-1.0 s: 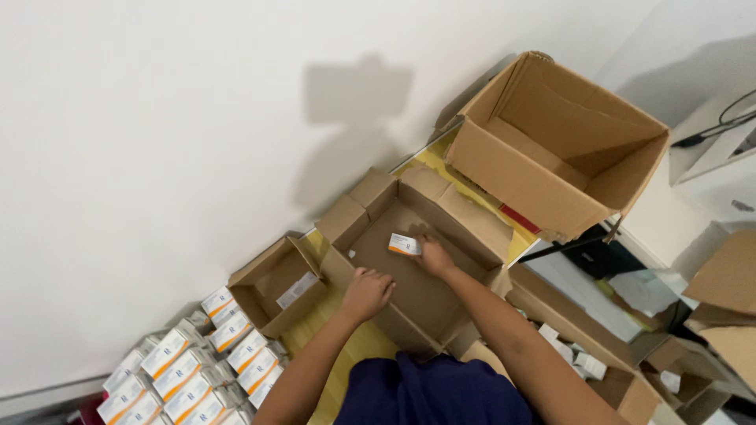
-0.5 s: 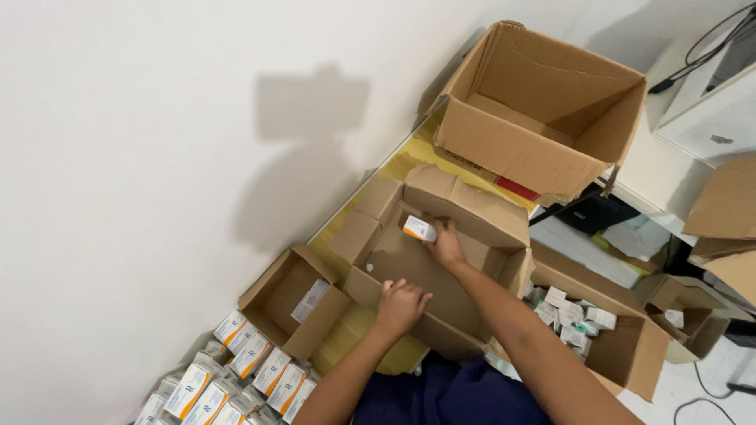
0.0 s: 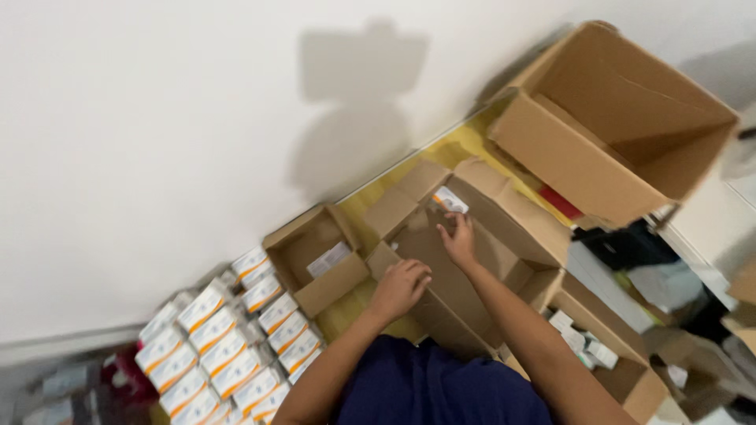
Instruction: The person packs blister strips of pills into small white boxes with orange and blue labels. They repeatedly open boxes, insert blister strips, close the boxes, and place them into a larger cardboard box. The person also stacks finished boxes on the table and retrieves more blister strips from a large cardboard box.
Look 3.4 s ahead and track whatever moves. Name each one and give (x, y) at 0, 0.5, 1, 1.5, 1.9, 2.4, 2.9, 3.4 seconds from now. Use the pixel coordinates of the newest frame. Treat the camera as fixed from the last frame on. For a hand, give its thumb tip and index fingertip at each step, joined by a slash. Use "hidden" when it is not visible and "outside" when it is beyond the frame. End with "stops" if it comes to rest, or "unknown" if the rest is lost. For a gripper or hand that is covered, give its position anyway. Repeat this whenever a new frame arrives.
white and orange medicine box: hidden (302, 340) (302, 340) (300, 337) (362, 268) (482, 228) (500, 229) (502, 224)
white and orange medicine box: hidden (300, 366) (300, 366) (305, 360) (346, 306) (469, 230) (481, 231) (493, 213)
left hand: (426, 282)/(426, 276) (291, 334)/(280, 324) (307, 368)/(293, 347) (309, 369)/(299, 347) (346, 325)/(342, 296) (455, 239)/(470, 216) (465, 235)/(481, 216) (477, 218)/(492, 201)
right hand: (436, 224)/(445, 214) (328, 264)/(331, 259) (307, 332)/(290, 329) (309, 340)/(292, 325) (379, 287)/(381, 261) (493, 248)/(506, 229) (520, 245)/(529, 225) (522, 242)/(535, 226)

